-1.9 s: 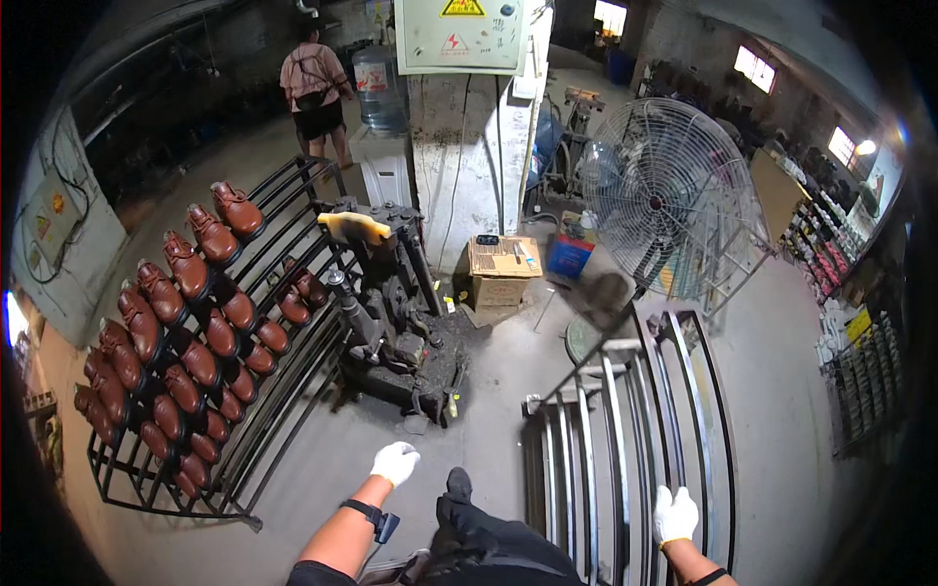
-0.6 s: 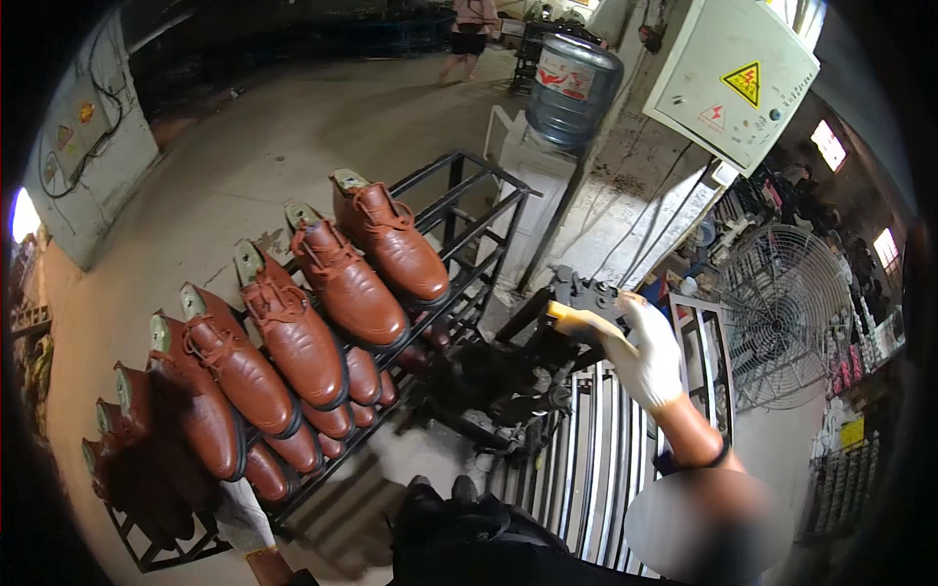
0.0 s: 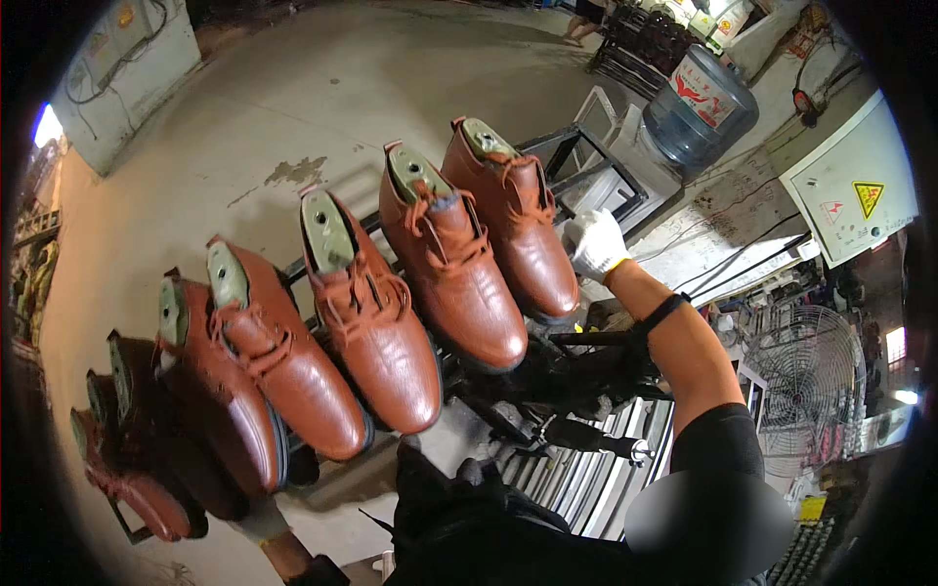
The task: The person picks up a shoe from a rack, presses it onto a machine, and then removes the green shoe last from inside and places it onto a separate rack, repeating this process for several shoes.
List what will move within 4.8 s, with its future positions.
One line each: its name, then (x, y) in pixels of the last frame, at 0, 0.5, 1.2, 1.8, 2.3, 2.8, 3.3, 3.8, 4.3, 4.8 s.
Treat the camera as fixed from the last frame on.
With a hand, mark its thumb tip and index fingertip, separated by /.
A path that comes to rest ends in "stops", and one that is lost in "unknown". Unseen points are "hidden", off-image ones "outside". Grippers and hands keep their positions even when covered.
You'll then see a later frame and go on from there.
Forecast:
brown leather shoe: (513, 220) (513, 220) (539, 215) (597, 529) (630, 524) (648, 516) (633, 514) (613, 520) (615, 510) (545, 557)
green shoe last: (487, 144) (487, 144) (533, 131) hidden hidden hidden hidden hidden hidden (632, 534)
black metal shoe rack: (366, 344) (320, 305) (370, 288) stops
left hand: (223, 483)/(216, 466) (252, 367)/(229, 353) (446, 381)/(455, 363) (543, 490)/(548, 485) (507, 516)/(502, 503) (619, 458)/(634, 457) (614, 489)/(622, 455) (596, 515)/(602, 468) (563, 514)/(576, 498) (470, 575)/(510, 544)
right hand: (571, 245)/(575, 240) (557, 219)/(560, 210) (560, 270)/(547, 256) (622, 520)/(642, 495) (659, 496)/(681, 477) (644, 489)/(691, 456) (619, 505)/(624, 483) (597, 519)/(596, 503) (602, 519)/(599, 504) (486, 572)/(523, 549)

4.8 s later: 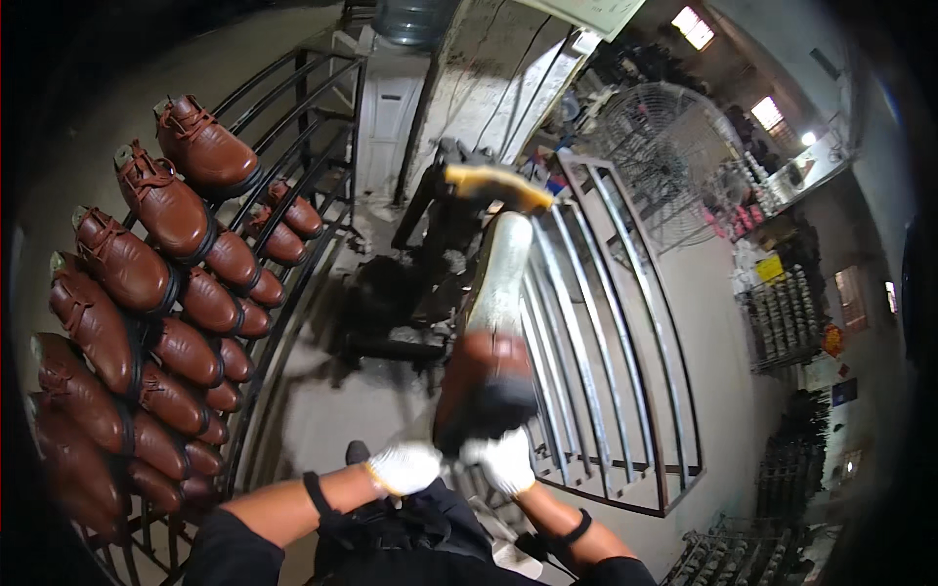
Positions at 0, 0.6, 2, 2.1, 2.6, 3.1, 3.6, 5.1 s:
brown leather shoe: (484, 393) (401, 431) (279, 84) stops
brown leather shoe: (207, 145) (207, 145) (207, 145) (207, 145) (207, 145) (207, 145) (207, 145) (554, 327)
green shoe last: (500, 278) (500, 278) (611, 296) (657, 357) (691, 458) (716, 436) hidden (724, 431)
left hand: (449, 465)/(451, 405) (395, 429)/(388, 423) (559, 359)/(565, 301) (602, 415)/(615, 369) (635, 418)/(639, 401) (668, 407)/(667, 389) (428, 414)/(418, 397) (496, 369)/(500, 355)
right hand: (456, 450)/(474, 408) (418, 468)/(420, 391) (587, 307)/(641, 290) (651, 346)/(676, 344) (686, 446)/(689, 468) (716, 428)/(718, 446) (498, 343)/(501, 299) (560, 306)/(587, 272)

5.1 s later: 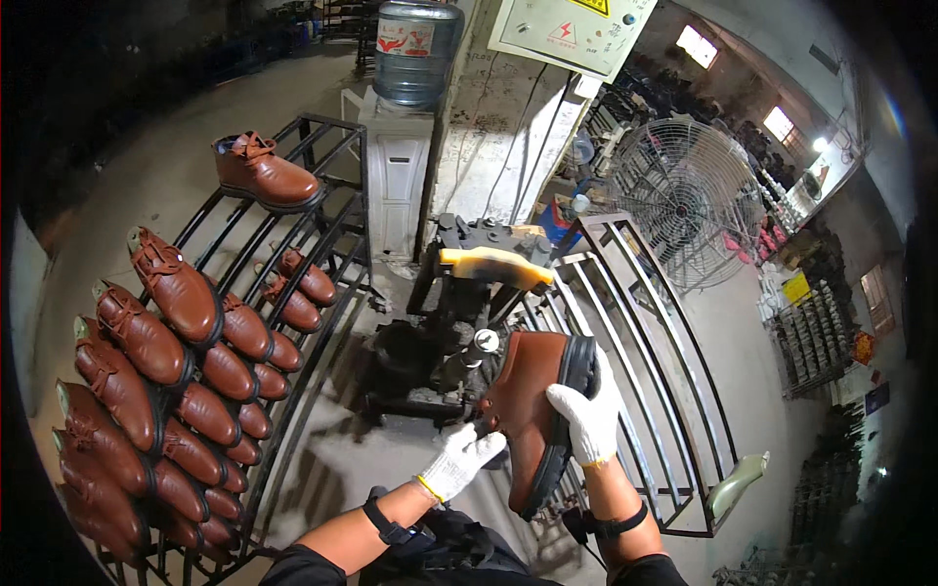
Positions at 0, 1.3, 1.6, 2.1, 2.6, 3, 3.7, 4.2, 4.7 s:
brown leather shoe: (536, 415) (503, 372) (497, 392) (508, 383) (433, 343) (462, 340) (510, 355) (574, 484) (318, 392)
left hand: (492, 444)/(497, 430) (483, 380)/(471, 341) (485, 399)/(472, 350) (504, 425)/(468, 376) (487, 407)/(466, 359) (460, 392)/(451, 357) (495, 429)/(474, 389) (530, 519)/(524, 498) (290, 396)/(274, 406)
right hand: (548, 389)/(580, 348) (505, 369)/(501, 345) (500, 397)/(503, 368) (516, 404)/(509, 392) (475, 324)/(493, 309) (482, 326)/(488, 314) (531, 391)/(549, 371) (610, 531)/(623, 464) (513, 369)/(559, 303)

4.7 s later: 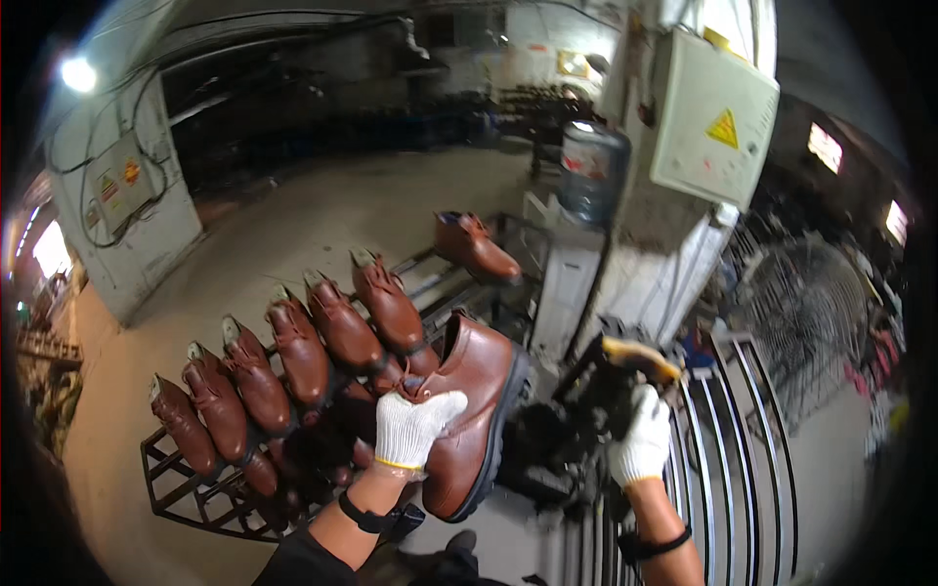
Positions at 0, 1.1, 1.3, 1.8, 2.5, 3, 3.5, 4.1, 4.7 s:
brown leather shoe: (466, 413) (400, 280) stops
brown leather shoe: (387, 303) (387, 303) (387, 303) (451, 370) (526, 441) (613, 453) (562, 399) (565, 403) (594, 453)
green shoe last: (633, 410) (760, 492) (802, 527) (790, 535) stops
left hand: (450, 405)/(435, 409) (676, 527)/(685, 505) (571, 442)/(570, 421) (594, 298)/(581, 295) (627, 469)/(626, 463) (556, 513)/(547, 507) (543, 405)/(559, 404) (626, 388)/(630, 391) (587, 460)/(580, 428)
right hand: (612, 434)/(655, 384) (758, 488)/(769, 486) (786, 522)/(786, 531) (683, 470)/(694, 461) (560, 432)/(596, 408) (630, 438)/(662, 418) (583, 403)/(623, 362) (582, 426)/(595, 428) (594, 465)/(597, 444)

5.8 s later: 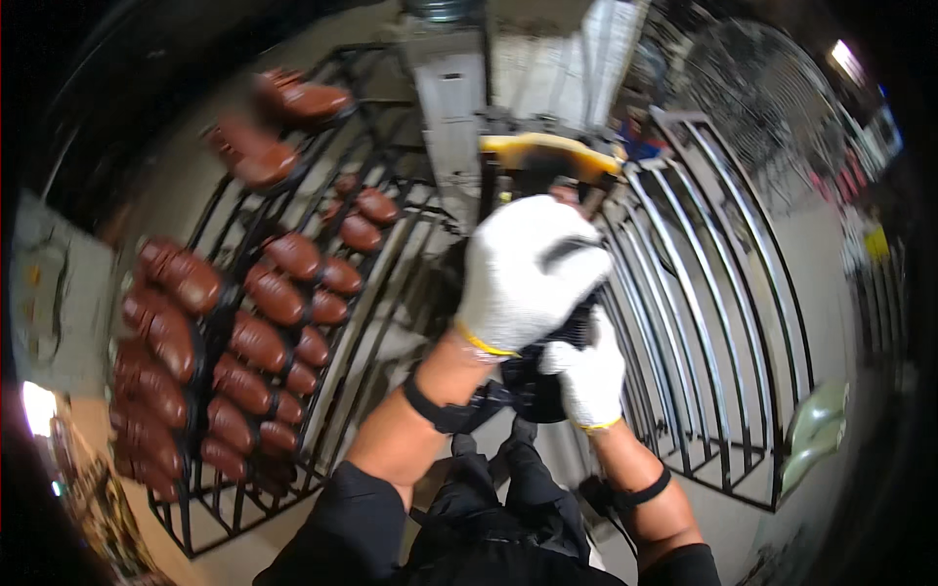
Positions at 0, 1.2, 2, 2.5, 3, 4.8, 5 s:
brown leather shoe: (550, 315) (424, 456) (211, 240) (219, 215) stops
brown leather shoe: (182, 275) (182, 275) (182, 275) (203, 267) (219, 290) (578, 285) (565, 304)
green shoe last: hidden (491, 314) (491, 314) (559, 293) (624, 373) (804, 388) (804, 388)
left hand: (592, 260)/(587, 242) (347, 403)/(366, 392) (197, 195)/(176, 186) (199, 250)/(165, 276) (409, 374)/(416, 361) (546, 265)/(548, 241) (546, 287)/(534, 244)
right hand: (549, 345)/(596, 306) (442, 466)/(436, 397) (575, 347)/(583, 331) (551, 259)/(583, 184) (618, 371)/(612, 351) (563, 237)/(573, 199) (557, 279)/(553, 258)

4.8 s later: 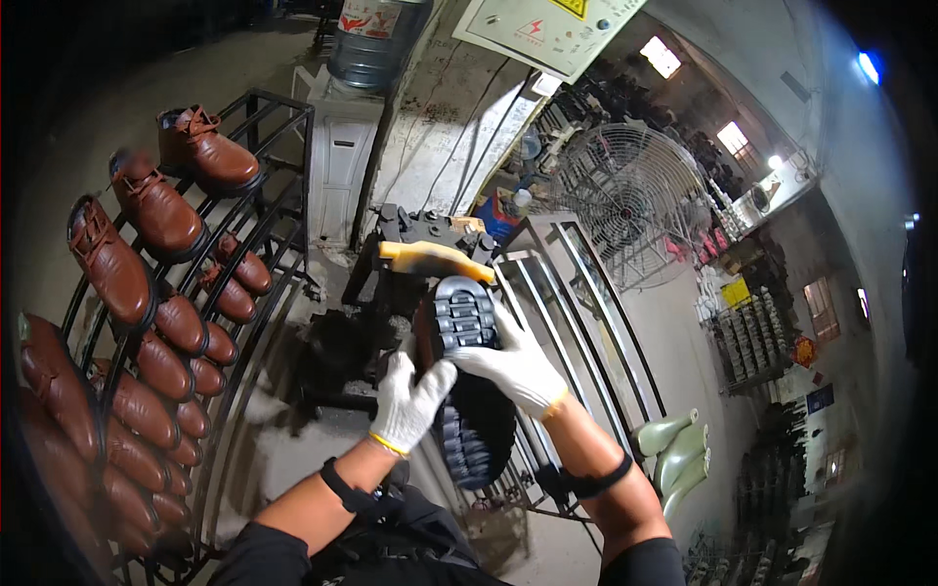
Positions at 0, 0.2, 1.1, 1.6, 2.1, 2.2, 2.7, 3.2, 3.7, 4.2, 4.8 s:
brown leather shoe: (462, 378) (451, 392) (447, 393) (459, 393) (419, 515) (381, 507) (310, 540) (87, 396) (77, 309) stops
brown leather shoe: (59, 388) (59, 388) (59, 388) (59, 388) (59, 388) (59, 388) (59, 388) (59, 388) (62, 391) (126, 427) (366, 386)
green shoe last: hidden hidden hidden hidden (388, 343) (388, 343) (388, 343) (388, 343) (381, 358) (473, 364) (625, 400)
left hand: (437, 364)/(436, 338) (440, 386)/(424, 341) (438, 426)/(424, 376) (440, 484)/(396, 414) (378, 539)/(382, 487) (359, 533)/(345, 495) (312, 553)/(286, 538) (62, 357)/(60, 369) unknown
right hand: (460, 347)/(465, 306) (449, 378)/(443, 357) (454, 411)/(446, 394) (456, 448)/(456, 430) (412, 535)/(403, 502) (397, 545)/(384, 482) (333, 542)/(301, 479) (370, 448)/(372, 435) (358, 386)/(364, 361) (464, 351)/(482, 291) (637, 415)/(630, 402)

